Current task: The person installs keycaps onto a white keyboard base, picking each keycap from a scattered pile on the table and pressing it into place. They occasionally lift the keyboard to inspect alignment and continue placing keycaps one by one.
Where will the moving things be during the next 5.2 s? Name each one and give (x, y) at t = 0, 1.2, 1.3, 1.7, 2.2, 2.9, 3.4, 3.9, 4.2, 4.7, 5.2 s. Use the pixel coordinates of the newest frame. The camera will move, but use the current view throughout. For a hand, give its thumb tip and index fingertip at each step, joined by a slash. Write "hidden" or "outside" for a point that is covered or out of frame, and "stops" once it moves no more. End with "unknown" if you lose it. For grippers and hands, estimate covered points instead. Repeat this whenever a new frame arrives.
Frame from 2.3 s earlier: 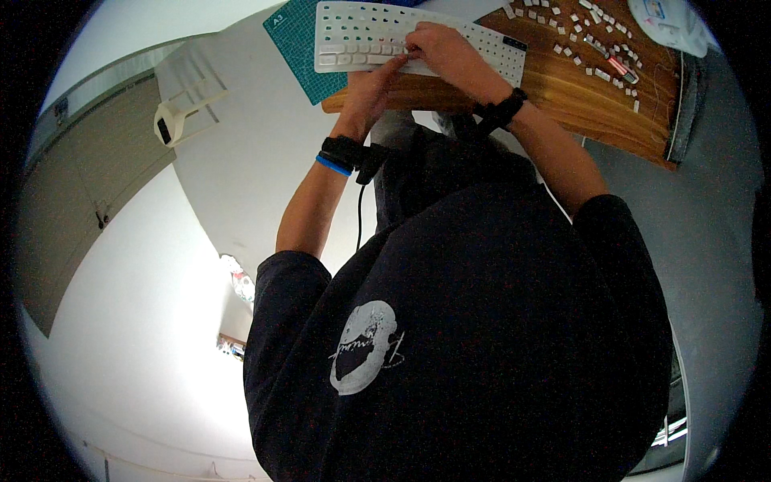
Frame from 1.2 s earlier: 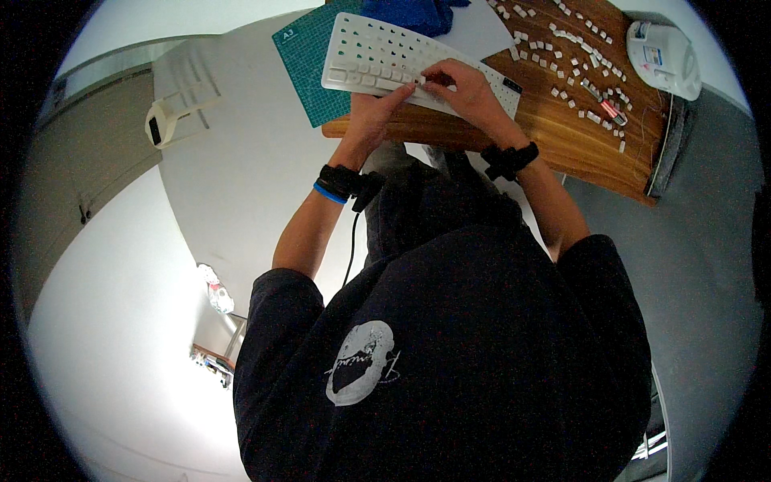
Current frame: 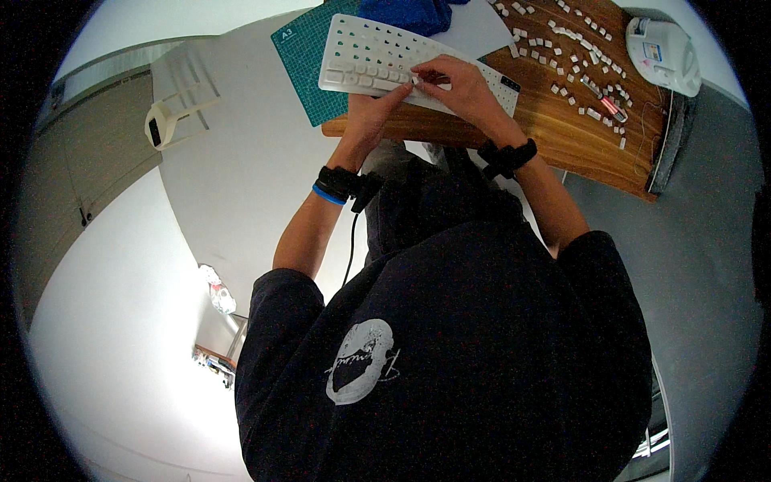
left hand: (409, 90)/(398, 73) (406, 91)/(395, 72) (406, 91)/(396, 74) (405, 90)/(395, 73) (402, 90)/(390, 72) (398, 89)/(387, 76) (393, 92)/(383, 76) (391, 89)/(382, 75) (391, 90)/(381, 76) (391, 87)/(383, 75) (388, 83)/(379, 71)
right hand: (423, 84)/(419, 74) (422, 83)/(421, 72) (421, 82)/(422, 72) (418, 87)/(420, 78) (410, 86)/(417, 78) (411, 90)/(403, 84) (409, 90)/(403, 79) (410, 90)/(409, 79) (411, 91)/(408, 78) (409, 94)/(412, 81) (408, 93)/(414, 83)

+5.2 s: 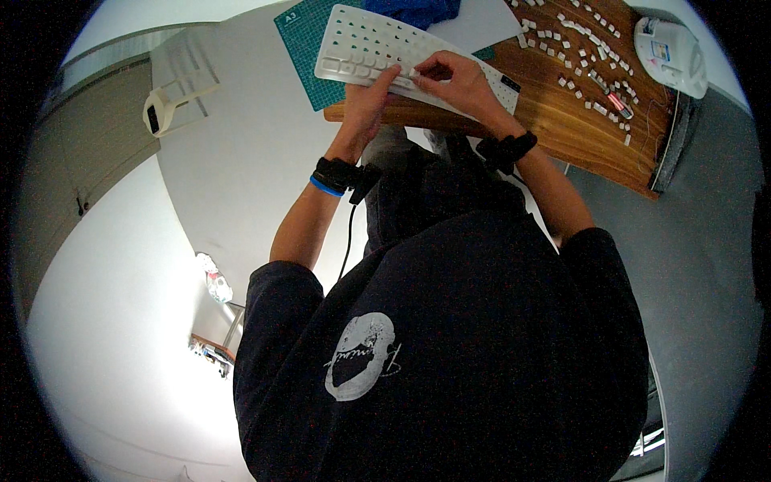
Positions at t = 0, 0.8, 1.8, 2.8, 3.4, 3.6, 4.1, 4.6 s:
white keyboard frame: (419, 61) (419, 61) (432, 69) (432, 61) (431, 70) (436, 64) stops
blue cloth: (412, 7) (412, 7) (412, 7) (412, 7) (412, 7) (412, 7) outside outside
small white keycap: (563, 81) (563, 81) (556, 86) (449, 72) (465, 63) (473, 44) outside outside
left hand: (397, 70)/(388, 58) (410, 83)/(399, 65) (401, 95)/(396, 71) (407, 83)/(401, 68) (373, 78)/(356, 65) (408, 33)/outside outside outside
right hand: (417, 81)/(423, 72) (419, 79)/(421, 72) (551, 90)/(559, 81) (443, 76)/(441, 65) (457, 63)/(447, 57) (467, 48)/(459, 40) outside outside

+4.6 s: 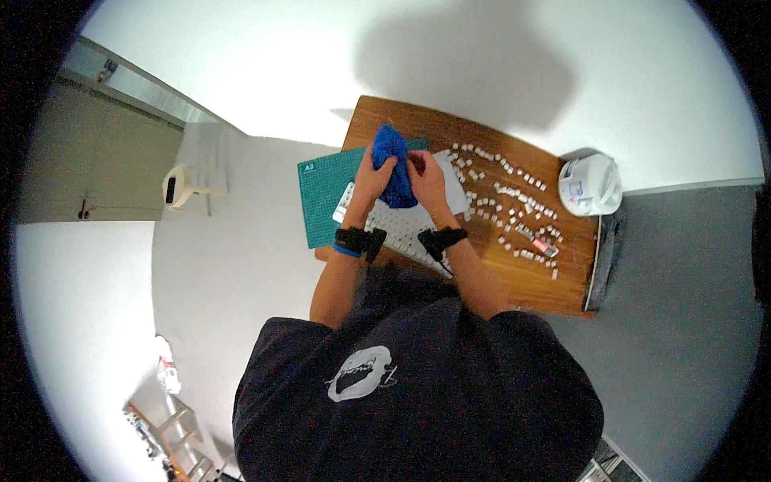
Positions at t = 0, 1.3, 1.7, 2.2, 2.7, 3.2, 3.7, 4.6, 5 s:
white keyboard frame: (396, 229) (396, 229) (396, 229) (396, 229) (396, 229) (404, 229) (403, 230) (402, 137) (395, 118)
small white keycap: (408, 158) hidden (414, 157) (413, 177) (412, 182) (437, 223) (430, 229) (441, 141) (412, 133)
left hand: (392, 157)/(383, 145) (399, 158)/(384, 141) (402, 161)/(391, 144) (399, 166)/(389, 151) (399, 163)/(386, 150) (362, 203)/(338, 184) (361, 205)/(358, 203) (384, 142)/(384, 127) (372, 127)/(373, 117)
right hand: (405, 162)/(410, 157) (419, 160)/(420, 153) (416, 163)/(417, 156) (411, 180)/(415, 178) (409, 187)/(411, 180) (433, 225)/(438, 225) (430, 235)/(435, 231) (442, 144)/(445, 140) (408, 147)/(413, 139)

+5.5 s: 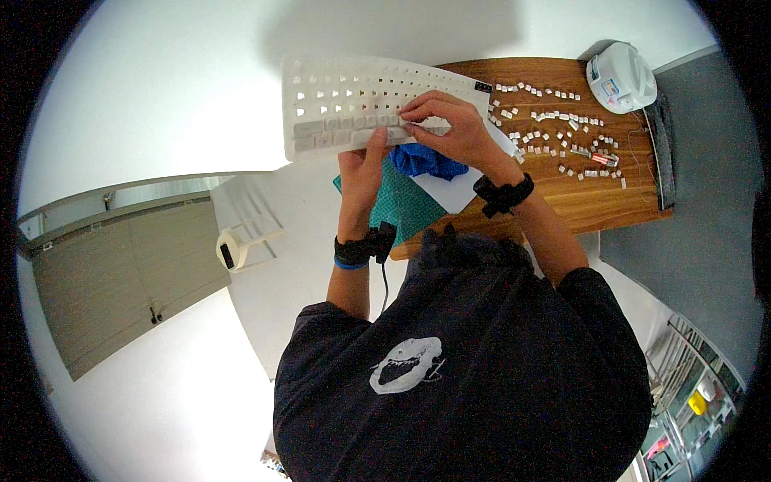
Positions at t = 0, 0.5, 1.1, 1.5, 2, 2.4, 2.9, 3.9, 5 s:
white keyboard frame: (392, 105) (381, 110) (379, 116) (380, 118) (375, 122) (375, 123) (381, 126) (411, 140) (394, 134)
small white keycap: (402, 120) (393, 127) (397, 127) (403, 120) (398, 128) (400, 131) (403, 144) hidden hidden
left hand: (378, 130)/(376, 115) (363, 133)/(366, 121) (366, 138)/(367, 126) (373, 139)/(374, 124) (376, 142)/(379, 130) (375, 143)/(378, 130) (404, 154)/(391, 138) (374, 154)/(372, 141) (369, 172)/(376, 144)
right hand: (414, 128)/(408, 117) (401, 133)/(398, 121) (404, 134)/(402, 119) (408, 125)/(408, 113) (409, 135)/(397, 119) (411, 141)/(405, 127) (414, 151)/(410, 140) (413, 171)/(408, 138) (409, 163)/(394, 139)

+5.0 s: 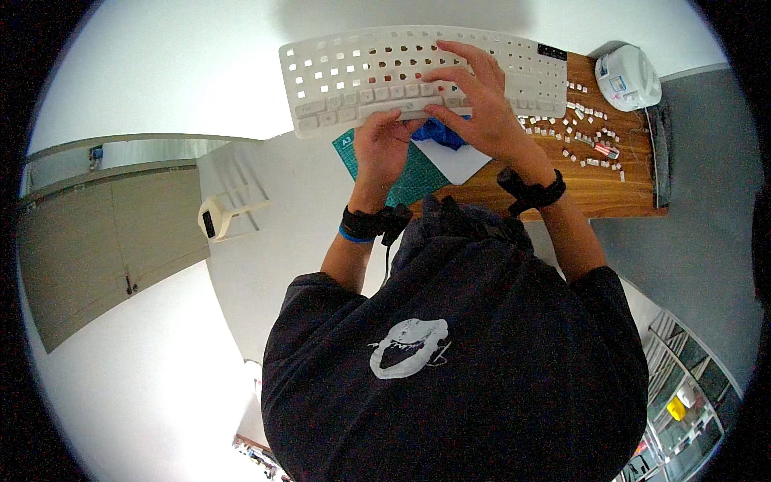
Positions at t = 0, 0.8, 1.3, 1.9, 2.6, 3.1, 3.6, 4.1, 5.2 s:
white keyboard frame: (428, 71) (418, 73) (416, 75) (415, 77) (424, 82) (429, 86) (435, 91) (440, 90) (452, 110)
left hand: (389, 113)/(399, 88) (394, 116)/(395, 96) (404, 115)/(400, 91) (402, 117)/(397, 94) (400, 117)/(397, 93) (412, 122)/(407, 99) (407, 128)/(406, 104) (413, 127)/(413, 103) (440, 141)/(444, 116)
right hand: (434, 107)/(425, 78) (417, 112)/(394, 87) (421, 109)/(400, 85) (421, 112)/(401, 89) (424, 114)/(391, 99) (427, 105)/(399, 96) (426, 121)/(405, 93) (418, 125)/(407, 103) (434, 128)/(443, 112)

